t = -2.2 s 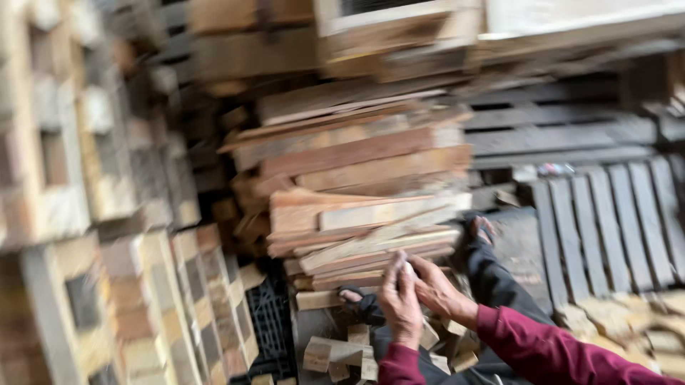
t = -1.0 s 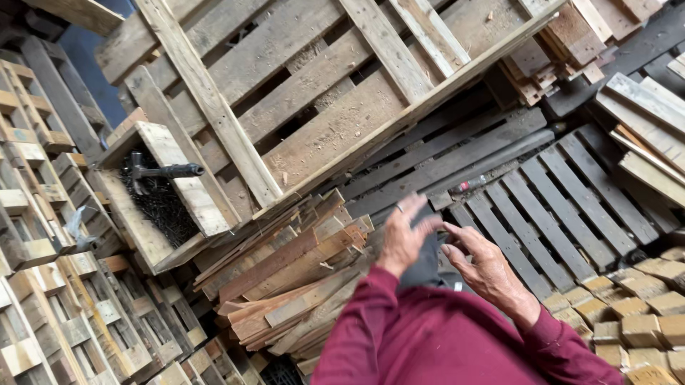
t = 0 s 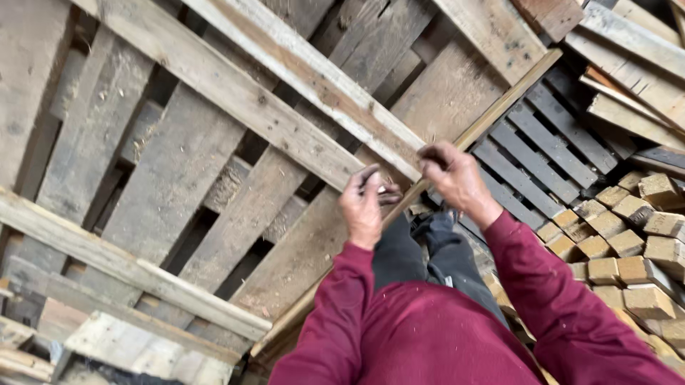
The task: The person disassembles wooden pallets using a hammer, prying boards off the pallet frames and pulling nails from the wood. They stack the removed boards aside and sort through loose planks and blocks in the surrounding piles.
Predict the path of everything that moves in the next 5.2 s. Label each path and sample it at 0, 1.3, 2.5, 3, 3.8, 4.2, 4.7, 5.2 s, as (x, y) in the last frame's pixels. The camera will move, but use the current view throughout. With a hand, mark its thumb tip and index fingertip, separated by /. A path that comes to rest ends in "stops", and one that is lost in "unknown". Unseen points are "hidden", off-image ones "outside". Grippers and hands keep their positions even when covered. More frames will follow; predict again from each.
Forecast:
worn brown pallet board with blocks: hidden hidden hidden hidden (597, 315) (597, 315) (597, 315) (609, 328)
pale striped pallet board with blocks: hidden hidden hidden hidden (586, 380) (586, 380) (564, 363) (578, 372)
left hand: (373, 179)/(373, 171) (300, 236)/(294, 231) (510, 219)/(506, 193) (437, 204)/(441, 185) (524, 299)/(525, 286) (561, 344)/(554, 337) (577, 324)/(605, 310) (586, 334)/(589, 310)
right hand: (424, 161)/(419, 151) (325, 231)/(318, 224) (530, 220)/(522, 213) (486, 265)/(475, 264) (581, 343)/(578, 336) (555, 358)/(542, 359) (532, 346)/(528, 333) (539, 337)/(539, 338)

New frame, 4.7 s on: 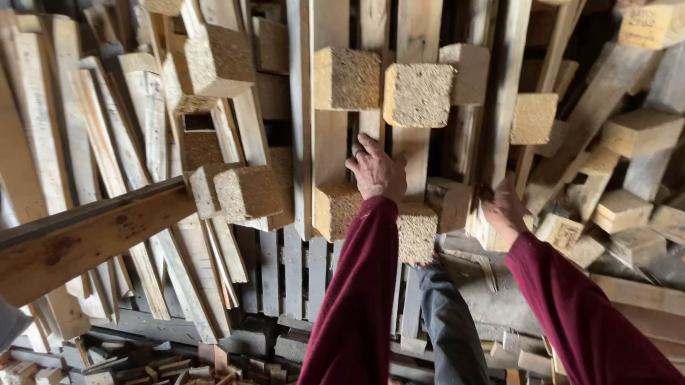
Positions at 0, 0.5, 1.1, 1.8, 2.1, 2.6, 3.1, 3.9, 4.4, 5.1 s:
worn brown pallet board with blocks: (371, 86) (376, 87) (388, 173) (408, 258) (389, 371) outside outside outside outside outside
pale striped pallet board with blocks: (505, 107) (507, 91) (520, 79) (645, 185) (614, 264) outside outside outside stops
left hand: (408, 149)/(354, 127) (412, 154)/(373, 146) (383, 278)/(371, 223) (419, 317)/(413, 302) outside outside outside outside outside (366, 350)/(351, 323)
right hand: (507, 159)/(486, 163) (477, 176)/(481, 169) (519, 147)/(464, 155) (636, 251)/(635, 228) outside/(611, 361) outside outside outside outside (364, 378)/(358, 374)

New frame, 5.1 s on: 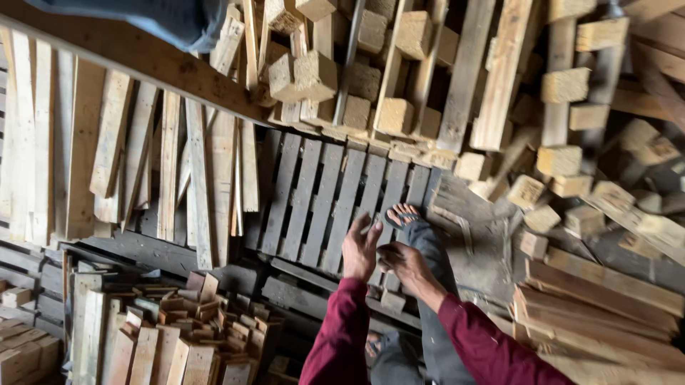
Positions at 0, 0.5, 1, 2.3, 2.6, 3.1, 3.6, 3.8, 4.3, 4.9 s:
gray pallet board with blocks: (349, 53) (349, 53) (375, 38) outside outside outside outside outside outside outside
left hand: (380, 221)/(367, 212) (331, 117)/(341, 122) (358, 133)/(339, 131) outside outside outside outside outside outside outside
right hand: (375, 244)/(370, 243) (361, 113)/(358, 116) (344, 49)/(378, 54) outside outside/(255, 380) outside outside outside outside outside

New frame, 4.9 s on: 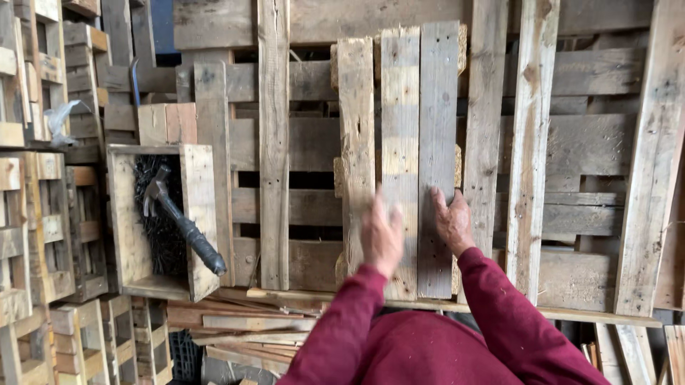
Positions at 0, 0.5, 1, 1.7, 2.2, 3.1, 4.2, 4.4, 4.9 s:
worn brown pallet board with blocks: (358, 166) (358, 166) (358, 166) (358, 174) (334, 167) (336, 174) (329, 172) stops
pale striped pallet board with blocks: (400, 160) (400, 164) (426, 169) (458, 166) (458, 166) (470, 179) (611, 208) (602, 209) (647, 215)
gray pallet board with blocks: (438, 160) (444, 167) (566, 226) (561, 219) (378, 162) (369, 184) stops
left hand: (397, 203)/(376, 181) (403, 226)/(376, 210) (435, 209)/(406, 196) (377, 195)/(336, 177) (330, 194)/(302, 184) (357, 201)/(306, 189) (615, 244)/(579, 214) (607, 248)/(564, 215) outside/(659, 239)
right hand: (427, 177)/(442, 186) (440, 183)/(442, 191) (557, 250)/(550, 259) (551, 266)/(549, 272) (383, 207)/(385, 208) (459, 223)/(490, 210) (621, 275)/(615, 274) (617, 278)/(609, 280) (624, 289)/(637, 283)

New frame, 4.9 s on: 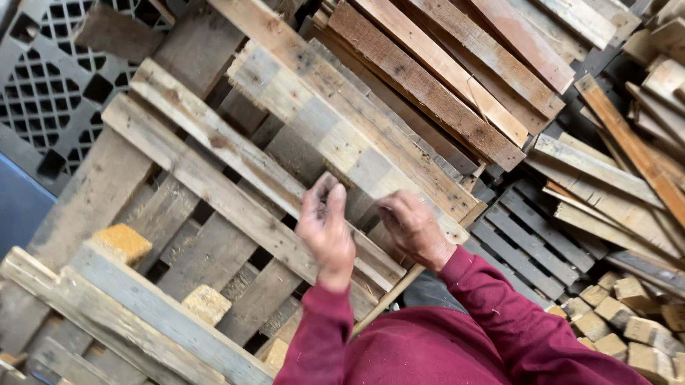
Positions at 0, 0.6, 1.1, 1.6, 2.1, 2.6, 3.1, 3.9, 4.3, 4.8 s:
worn brown pallet board with blocks: (139, 337) (139, 337) (158, 324) (157, 313) (209, 272) (257, 234) (236, 240) stops
gray pallet board with blocks: (177, 321) (177, 321) (165, 315) (238, 280) (303, 246) (307, 237) (208, 334) (119, 367) (146, 376) (145, 377)
left hand: (340, 198)/(327, 188) outside (223, 351)/(195, 343) (220, 341)/(185, 343) (243, 297)/(234, 291) (290, 262)/(270, 258) (232, 357)/(225, 341) outside outside/(275, 377) (253, 355)/(255, 329)
right hand: (381, 214)/(381, 203) (303, 316)/(308, 307) (195, 330)/(208, 315) (279, 284)/(288, 273) (364, 269)/(364, 263) (375, 260)/(379, 241) (214, 289)/(225, 271) (139, 368)/(151, 350) (160, 381)/(171, 359) (208, 333)/(196, 317)

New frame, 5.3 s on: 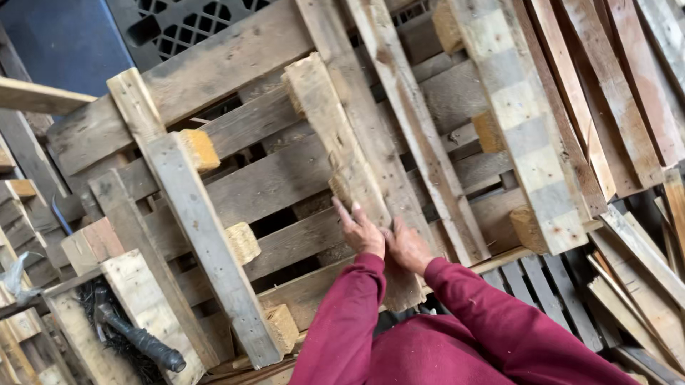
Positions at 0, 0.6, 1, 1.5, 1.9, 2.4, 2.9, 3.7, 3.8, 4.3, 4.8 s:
pale striped pallet board with blocks: (522, 123) (522, 123) (522, 123) (522, 123) (522, 123) (522, 123) (493, 122) (484, 113) (484, 111) (496, 124) hidden
left hand: (354, 197)/(329, 190) (356, 205)/(330, 198) (296, 236)/(263, 230) (260, 270)/(206, 261) (269, 264)/(233, 262) (516, 231)/(503, 214) (493, 201)/(466, 201) (474, 143)/(439, 139) (474, 144)/(440, 138) (602, 213)/(593, 198) (605, 182)/(581, 186)
right hand: (377, 224)/(389, 218) (378, 234)/(391, 230) (474, 175)/(489, 149) (360, 239)/(350, 224) (361, 268)/(353, 259) (518, 259)/(524, 240) (515, 267)/(522, 234) (498, 246)/(506, 202) (497, 246)/(502, 202) (633, 201)/(629, 194) (626, 185)/(621, 192)

